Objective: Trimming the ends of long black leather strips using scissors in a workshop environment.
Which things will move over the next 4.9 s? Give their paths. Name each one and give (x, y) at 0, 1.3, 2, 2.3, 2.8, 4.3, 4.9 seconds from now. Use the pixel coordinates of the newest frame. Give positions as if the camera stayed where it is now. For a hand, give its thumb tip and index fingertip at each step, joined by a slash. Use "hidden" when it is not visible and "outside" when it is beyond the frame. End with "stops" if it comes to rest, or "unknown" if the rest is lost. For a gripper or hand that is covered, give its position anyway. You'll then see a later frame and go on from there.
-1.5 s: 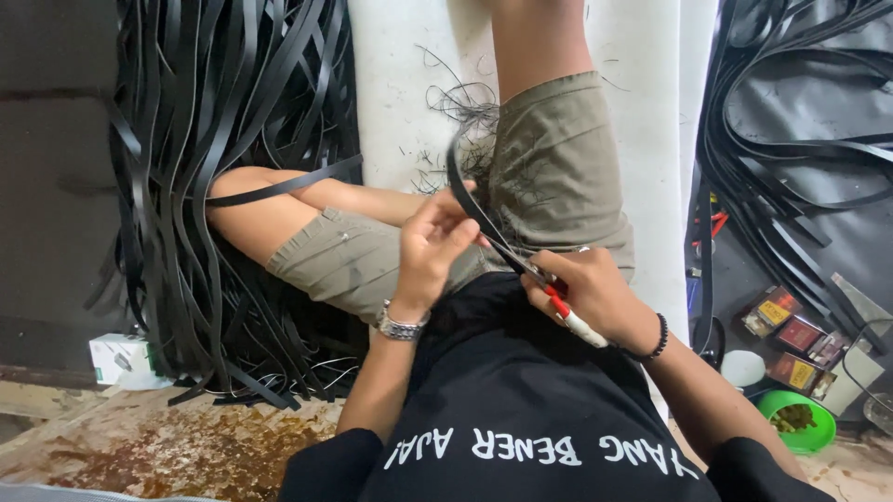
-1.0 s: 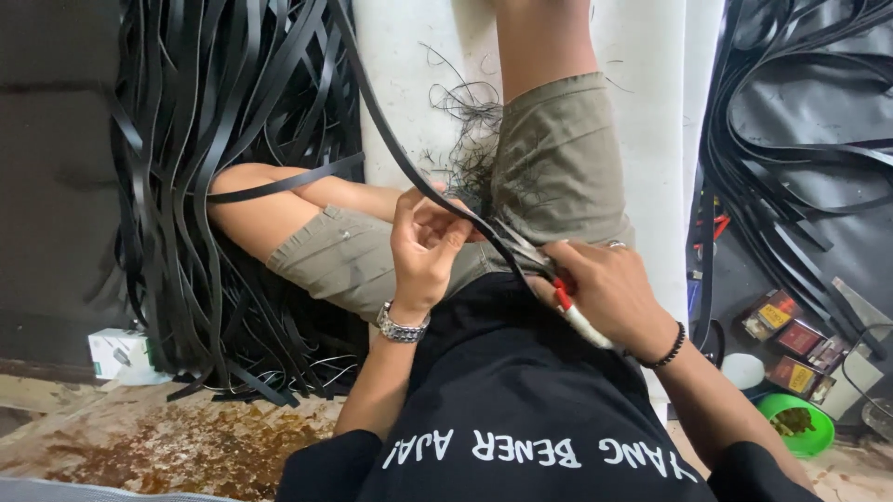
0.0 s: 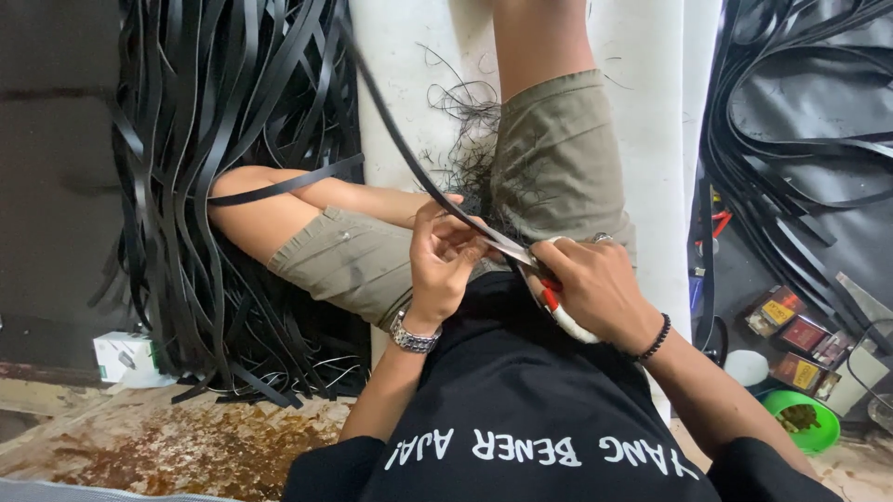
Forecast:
scissors with red and white handles: (544, 283) (565, 271) (583, 264) (542, 281) (540, 282) (563, 269) (556, 283)
long black leather strip: (481, 230) (502, 239) (485, 250) (476, 233) (480, 235) (507, 245) (496, 246)
left hand: (482, 237)/(454, 196) (508, 254)/(492, 205) (440, 209)/(428, 194) (446, 211)/(432, 197) (472, 226)/(459, 215) (508, 247)/(502, 220) (442, 213)/(423, 185)

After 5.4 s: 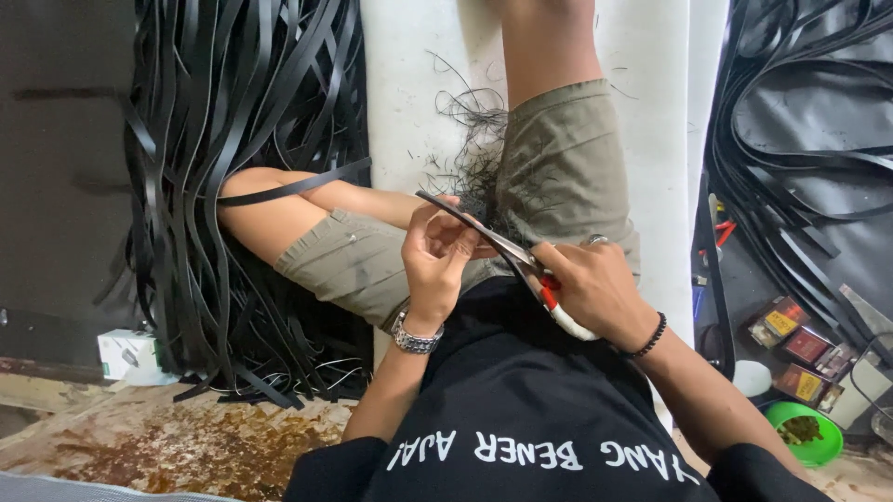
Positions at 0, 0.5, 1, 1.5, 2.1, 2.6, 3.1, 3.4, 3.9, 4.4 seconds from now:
scissors with red and white handles: (543, 282) (547, 273) (564, 265) (563, 279) (543, 271) (548, 274) (664, 189) (648, 206) (647, 221) (647, 221)
long black leather strip: (509, 259) (525, 268) (527, 261) (525, 270) (530, 283) (534, 289) (566, 307) (531, 290) (410, 256) (356, 194)
left hand: (474, 229)/(455, 198) (500, 243)/(488, 212) (512, 248)/(501, 213) (470, 221)/(458, 196) (488, 233)/(480, 219) (491, 237)/(484, 222) (448, 209)/(455, 201) (358, 173)/(371, 171) (82, 209)/(83, 212) (342, 214)/(360, 192)
right hand: (534, 274)/(545, 269) (545, 269)/(552, 256) (530, 259)/(550, 269) (536, 264)/(542, 254) (537, 266)/(549, 260) (535, 264)/(552, 263) (638, 197)/(672, 175) (643, 204)/(646, 181) (570, 274)/(581, 296) (367, 168)/(400, 173)

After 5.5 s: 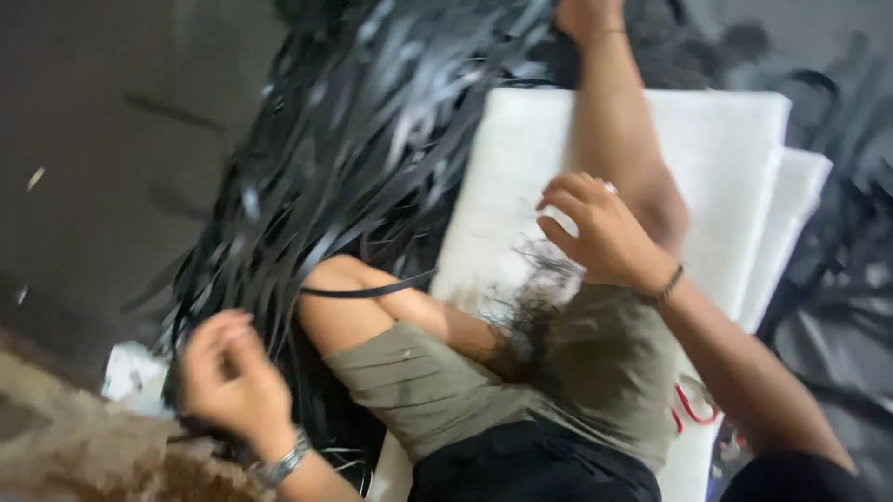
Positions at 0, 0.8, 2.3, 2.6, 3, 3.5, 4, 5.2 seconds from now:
scissors with red and white handles: (688, 404) (688, 404) (688, 404) (688, 404) (688, 404) (688, 404) (688, 404) (631, 381)
long black leather strip: hidden hidden (709, 139) (611, 136) (543, 169) (521, 216) (546, 236) (546, 257)
left hand: (240, 337)/(240, 326) (745, 323)/(758, 312) unknown
right hand: (546, 220)/(545, 207) (805, 307)/(814, 285) (728, 330)/(721, 318) (635, 278)/(608, 266) (557, 249)/(534, 228) (589, 325)/(558, 340) (641, 332)/(638, 324) (629, 401)/(642, 350)

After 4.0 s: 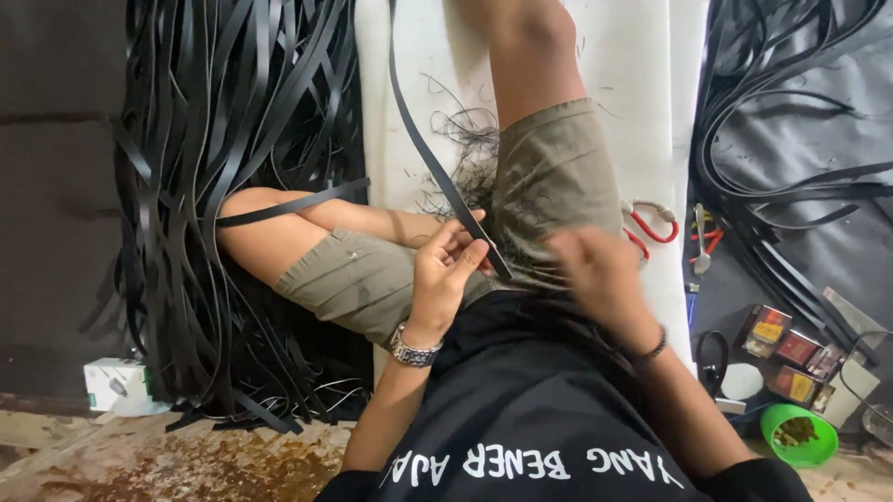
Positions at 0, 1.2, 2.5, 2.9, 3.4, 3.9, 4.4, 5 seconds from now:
scissors with red and white handles: (643, 227) (567, 297) (551, 297) (553, 297) (569, 293) (565, 306) (549, 302) (548, 297)
long black leather strip: (430, 160) (426, 181) (451, 183) (461, 178) (465, 177) (420, 190) (435, 195) (455, 194)
left hand: (486, 241)/(482, 214) (488, 260)/(452, 198) (510, 273)/(479, 206) (522, 279)/(493, 212) (524, 275)/(498, 210) (461, 233)/(418, 175) (489, 256)/(450, 202) (512, 267)/(477, 212)
right hand: (555, 245)/(553, 237) (541, 315)/(553, 262) (525, 301)/(540, 276) (527, 301)/(542, 276) (540, 295)/(543, 283) (548, 310)/(544, 292) (535, 303)/(538, 287) (537, 293)/(550, 289)

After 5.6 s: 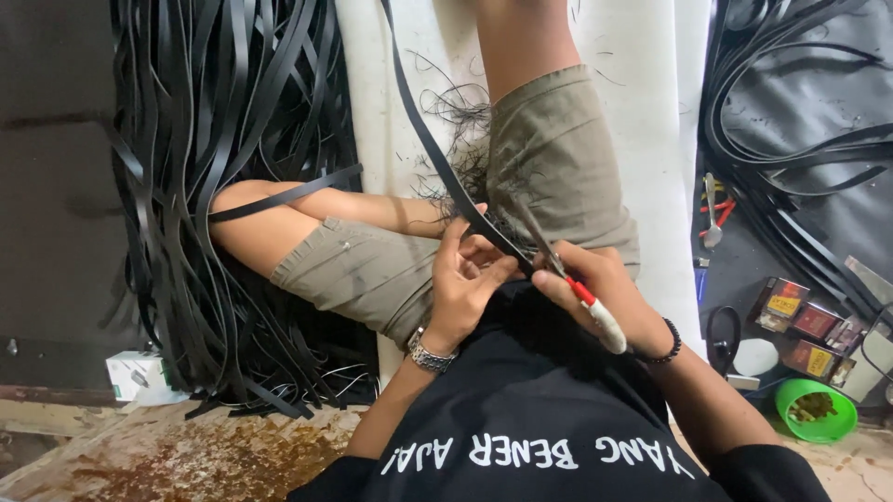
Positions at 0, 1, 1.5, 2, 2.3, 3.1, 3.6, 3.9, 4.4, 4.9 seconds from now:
scissors with red and white handles: (569, 280) (545, 283) (541, 278) (562, 259) (575, 286) (545, 283) (540, 278) (537, 275) (539, 270) (582, 288)
long black leather strip: (452, 184) (431, 191) (432, 191) (434, 190) (446, 190) (432, 196) (433, 197) (437, 200) stops
left hand: (510, 259)/(477, 203) (482, 241)/(445, 195) (487, 249)/(453, 203) (492, 248)/(455, 200) (479, 232)/(450, 183) (475, 239)/(436, 197) (483, 245)/(442, 200) (487, 249)/(450, 202) (495, 251)/(456, 203) (448, 211)/(422, 172)
right hand: (537, 274)/(547, 283) (535, 280)/(551, 274) (536, 274)/(550, 272) (530, 257)/(545, 259) (540, 283)/(552, 283) (537, 278)/(549, 274) (529, 279)/(543, 270) (531, 269)/(542, 266) (528, 261)/(541, 258) (547, 280)/(560, 282)

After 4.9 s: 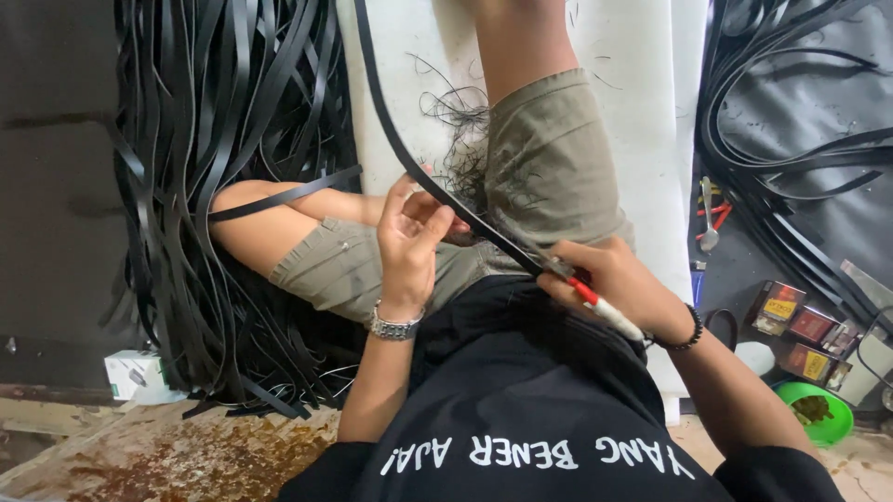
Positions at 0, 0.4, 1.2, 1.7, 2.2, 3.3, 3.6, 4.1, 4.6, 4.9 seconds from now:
scissors with red and white handles: (580, 289) (552, 286) (540, 276) (552, 262) (592, 273) (539, 275) (537, 274) (587, 351) (579, 276) (557, 285)
long black leather strip: (442, 197) (442, 204) (445, 211) (451, 210) (447, 209) (445, 214) (449, 215) (442, 204) (467, 214) (464, 220)
left hand: (448, 211)/(422, 173) (473, 235)/(438, 193) (493, 253)/(461, 208) (503, 253)/(470, 205) (454, 222)/(424, 176) (485, 245)/(454, 202) (494, 249)/(462, 203) (406, 189)/(361, 146) (498, 251)/(469, 196) (455, 220)/(436, 184)
right hand: (546, 280)/(559, 282) (539, 289)/(552, 276) (532, 273)/(547, 268) (528, 264)/(547, 262) (550, 276)/(563, 282) (542, 269)/(537, 259) (539, 267)/(540, 261) (556, 358)/(575, 333) (541, 284)/(546, 258) (527, 283)/(534, 276)

